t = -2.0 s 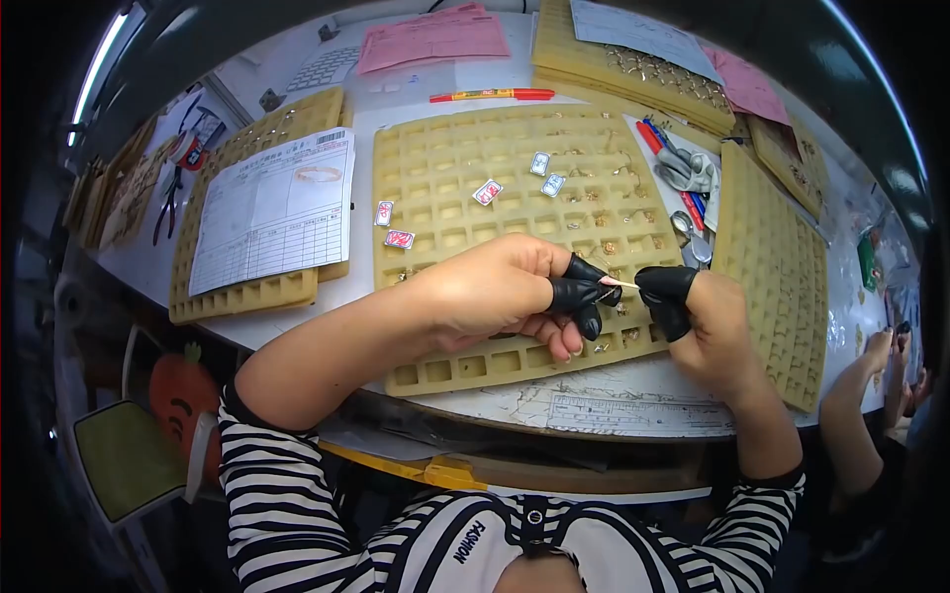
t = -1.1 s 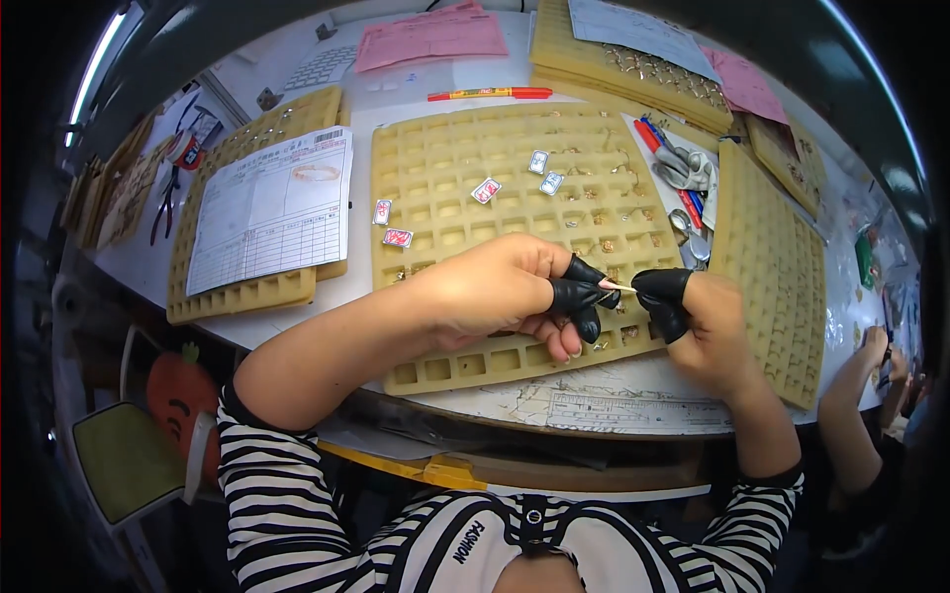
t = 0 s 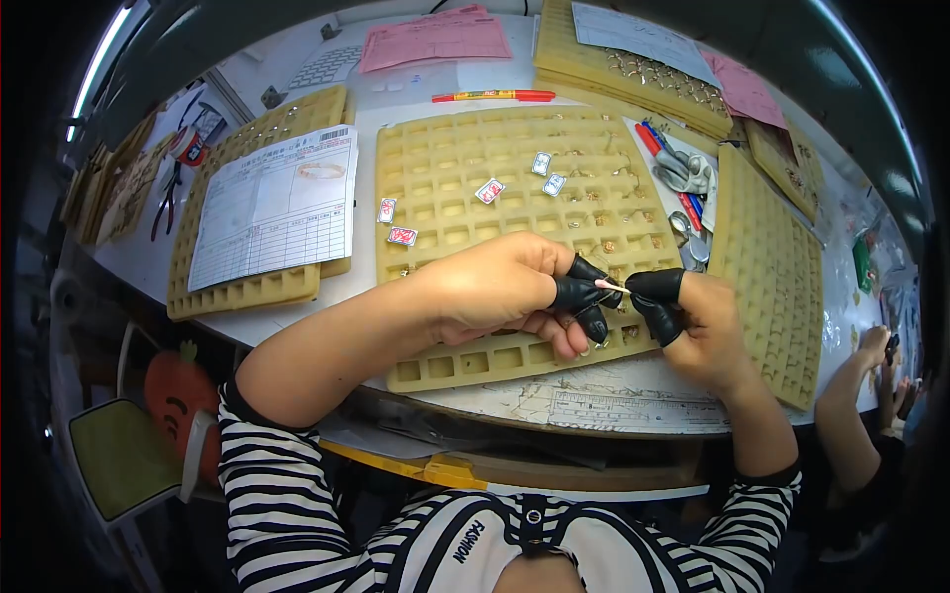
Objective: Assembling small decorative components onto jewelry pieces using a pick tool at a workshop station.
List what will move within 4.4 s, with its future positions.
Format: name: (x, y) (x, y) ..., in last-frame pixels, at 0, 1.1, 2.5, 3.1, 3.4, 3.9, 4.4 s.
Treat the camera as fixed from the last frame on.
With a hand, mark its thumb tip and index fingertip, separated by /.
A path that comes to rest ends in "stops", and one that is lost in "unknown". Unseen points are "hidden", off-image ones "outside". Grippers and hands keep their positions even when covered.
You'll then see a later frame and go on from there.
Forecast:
wooden cotton swab: (615, 288) (609, 241) (621, 292) (630, 235) (635, 232) (641, 250) (630, 272)
left hand: (586, 287)/(606, 300) (551, 307)/(600, 311) (594, 291)/(605, 302) (587, 298)/(600, 308) (569, 302)/(601, 310) (576, 290)/(601, 305) (589, 282)/(604, 302)
right hand: (650, 308)/(642, 292) (639, 299)/(617, 263) (663, 308)/(652, 295) (656, 298)/(632, 264) (656, 296)/(637, 261) (662, 305)/(649, 275) (667, 295)/(653, 273)

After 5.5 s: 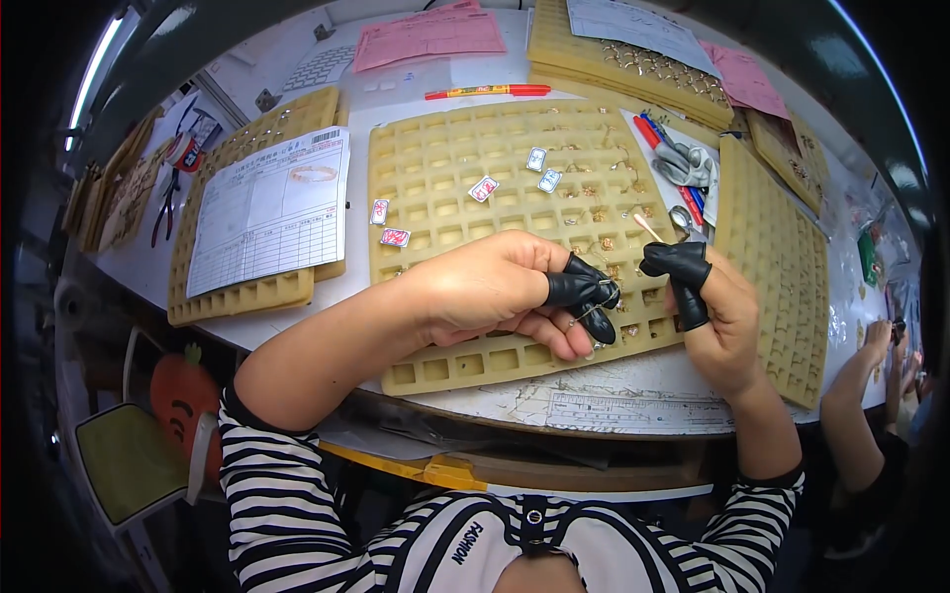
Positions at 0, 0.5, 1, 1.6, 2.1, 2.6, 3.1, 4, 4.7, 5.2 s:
wooden cotton swab: (650, 230) (645, 235) (696, 206) (678, 234) (638, 273) (642, 270) (702, 193) hidden hidden hidden
thin gold chain bracelet: (597, 304) (601, 300) (600, 299) (596, 306) (604, 312) (608, 310) (585, 304) (657, 288) (802, 227) (795, 212)
folding metal jeweler's loupe: (687, 227) (687, 227) (683, 224) (661, 278) (619, 321) (624, 319) (683, 216) (686, 233) stops
left hand: (566, 297)/(596, 306) (564, 295)/(596, 307) (583, 285)/(598, 305) (584, 284)/(595, 311) (577, 296)/(594, 311) (574, 296)/(595, 309) (578, 299)/(585, 306) (642, 271)/(657, 264) (761, 217)/(757, 210) (764, 206)/(766, 208)
right hand: (685, 289)/(660, 258) (682, 289)/(652, 259) (717, 270)/(716, 260) (667, 292)/(682, 269) (641, 334)/(651, 315) (635, 327)/(649, 308) (706, 247)/(712, 238) (645, 347)/(644, 331) (835, 254)/(826, 240) (822, 236)/(815, 218)

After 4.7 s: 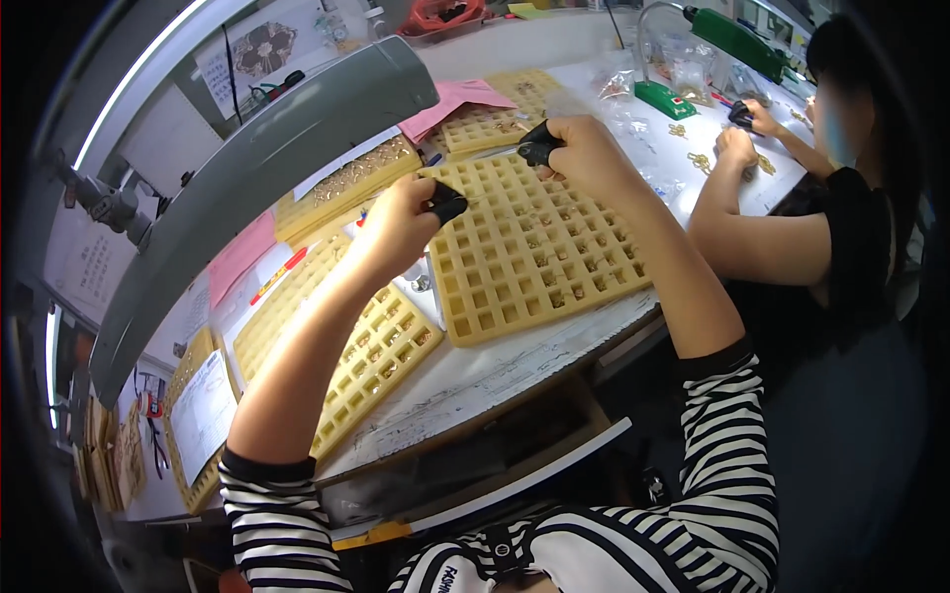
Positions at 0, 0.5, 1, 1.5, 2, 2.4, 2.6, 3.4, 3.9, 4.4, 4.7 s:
wooden cotton swab: hidden hidden hidden hidden hidden (415, 212) (354, 276) (326, 326) (338, 311) (341, 303) (336, 310)
thin gold chain bracelet: (493, 175) (507, 162) (518, 176) hidden hidden hidden hidden hidden hidden hidden hidden
thin gold chain bracelet: hidden hidden hidden hidden hidden (292, 437) (287, 428) (323, 392) (349, 367) (352, 345) (344, 346)
left hand: (440, 212)/(442, 208) (474, 189)/(484, 186) (496, 181)/(500, 183) (456, 204)/(458, 195) (271, 432)/(275, 422) (271, 452)/(266, 447) (293, 453)/(286, 450) (300, 400)/(313, 389) (328, 349)/(345, 355) (341, 373)/(350, 361) (330, 355)/(341, 361)
right hand: (552, 153)/(537, 153) (549, 149)/(533, 145) (544, 169)/(535, 168) (543, 173)/(535, 163) (566, 154)/(540, 141) (448, 238)/(431, 229) (386, 301)/(371, 292) (357, 351)/(335, 342) (374, 348)/(345, 333) (374, 341)/(348, 329) (366, 340)/(343, 329)

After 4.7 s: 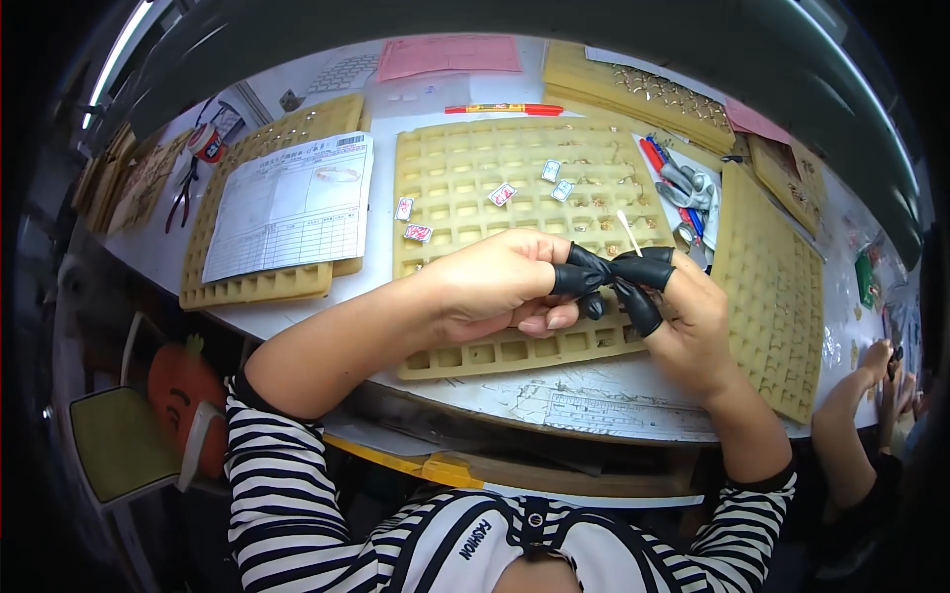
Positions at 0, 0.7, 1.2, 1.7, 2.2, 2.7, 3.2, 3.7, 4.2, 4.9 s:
wooden cotton swab: (629, 234) (653, 205) (624, 228) (644, 197) (646, 215) (651, 204) (616, 281) stops
thin gold chain bracelet: (607, 280) (588, 275) (611, 260) (567, 259) (606, 287) stops
left hand: (590, 278)/(595, 294) (579, 258)/(603, 279) (573, 253)/(585, 279) (565, 218)/(597, 243) (582, 289)/(600, 301) (580, 286)/(595, 300) (584, 287)/(604, 289) (586, 287)/(604, 288) (585, 288)/(604, 293) (586, 287)/(599, 296)
right hand: (632, 293)/(627, 264) (660, 262)/(652, 232) (635, 277)/(624, 263) (628, 271)/(622, 228) (652, 262)/(644, 247) (671, 272)/(651, 229) (650, 303)/(641, 280) (649, 308)/(641, 289) stops

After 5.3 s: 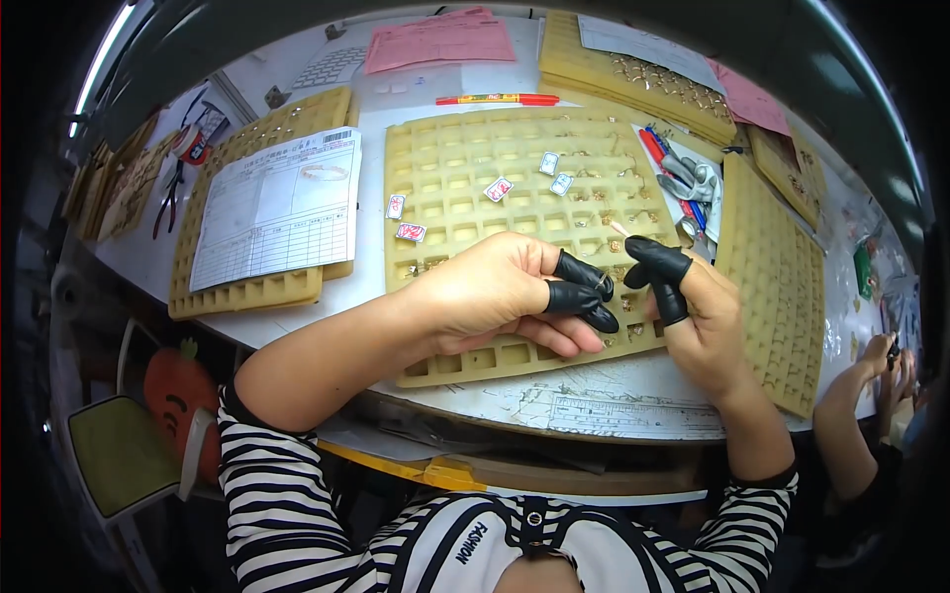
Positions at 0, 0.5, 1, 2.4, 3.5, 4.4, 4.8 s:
wooden cotton swab: (620, 230) (610, 262) (622, 257) (628, 254) (614, 275) (631, 276) (607, 283)
left hand: (588, 287)/(598, 296) (579, 301)/(597, 307) (583, 308)/(591, 296) (592, 300)/(602, 308) (592, 284)/(607, 284) stops
right hand: (659, 294)/(636, 246) (631, 302)/(620, 283) (632, 306)/(629, 283) (652, 310)/(635, 279) (646, 304)/(636, 276) (649, 293)/(647, 276) (641, 300)/(633, 282)

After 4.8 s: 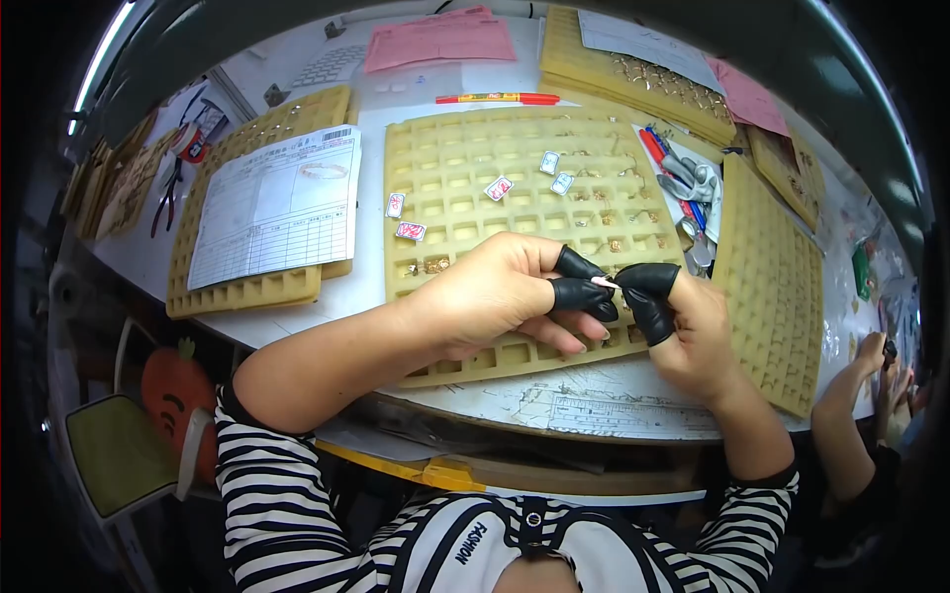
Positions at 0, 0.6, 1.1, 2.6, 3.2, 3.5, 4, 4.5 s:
wooden cotton swab: (607, 283) (617, 283) (617, 285) (625, 280) (603, 260) (630, 255) (636, 253) (654, 231)
thin gold chain bracelet: (607, 291) (608, 291) (607, 291) (606, 290) (608, 296) (611, 293) (609, 295) (622, 259)
left hand: (592, 289)/(606, 289) (593, 294)/(610, 291) (590, 293)/(611, 292) (593, 296)/(607, 299) (591, 307)/(597, 314) (566, 306)/(590, 306) (585, 303)/(588, 291) (584, 255)/(588, 244)
right hand: (641, 301)/(633, 282) (644, 297)/(635, 280) (645, 296)/(638, 281) (649, 300)/(642, 283) (623, 321)/(605, 293) (640, 304)/(631, 289) (638, 305)/(634, 291) (651, 290)/(647, 268)

